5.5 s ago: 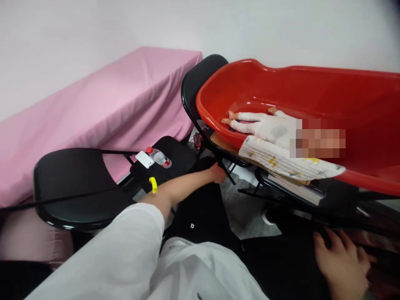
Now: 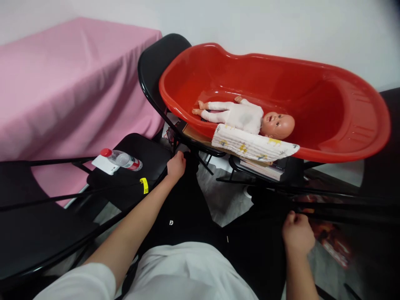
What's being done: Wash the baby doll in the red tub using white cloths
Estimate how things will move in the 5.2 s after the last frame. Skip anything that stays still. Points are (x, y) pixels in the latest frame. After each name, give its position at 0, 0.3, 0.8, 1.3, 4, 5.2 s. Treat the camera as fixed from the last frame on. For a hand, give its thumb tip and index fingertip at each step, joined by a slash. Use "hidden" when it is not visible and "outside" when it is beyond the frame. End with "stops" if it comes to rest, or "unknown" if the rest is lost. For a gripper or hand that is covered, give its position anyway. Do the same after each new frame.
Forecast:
white cloth with yellow print: (253, 146) (253, 146) (253, 146) (253, 146) (282, 108) (288, 113)
left hand: (182, 159)/(183, 158) (189, 174)/(189, 166) (195, 179)/(197, 170) (189, 159)/(189, 156) (274, 119)/(276, 111) (189, 174)/(192, 173)
right hand: (291, 212)/(291, 216) (270, 216)/(279, 208) (267, 212)/(272, 203) (265, 210)/(270, 201) (286, 104)/(286, 109) (285, 239)/(278, 224)

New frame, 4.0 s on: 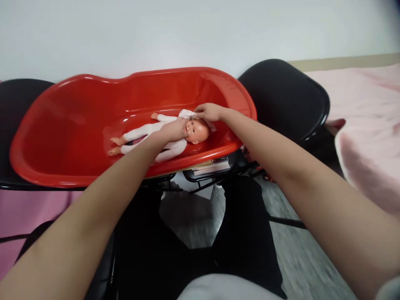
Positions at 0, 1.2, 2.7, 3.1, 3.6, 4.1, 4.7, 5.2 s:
white cloth with yellow print: (195, 116) (203, 116) stops
left hand: (192, 131)/(190, 123) (145, 238)/(151, 230) (150, 236)/(156, 230) (153, 234)/(159, 229) stops
right hand: (192, 116)/(196, 117) (255, 248)/(245, 231) (239, 262)/(230, 258) (235, 269)/(227, 265) (226, 281)/(213, 280) (227, 278)/(217, 274) (224, 278)/(213, 276) (224, 279)/(213, 277)

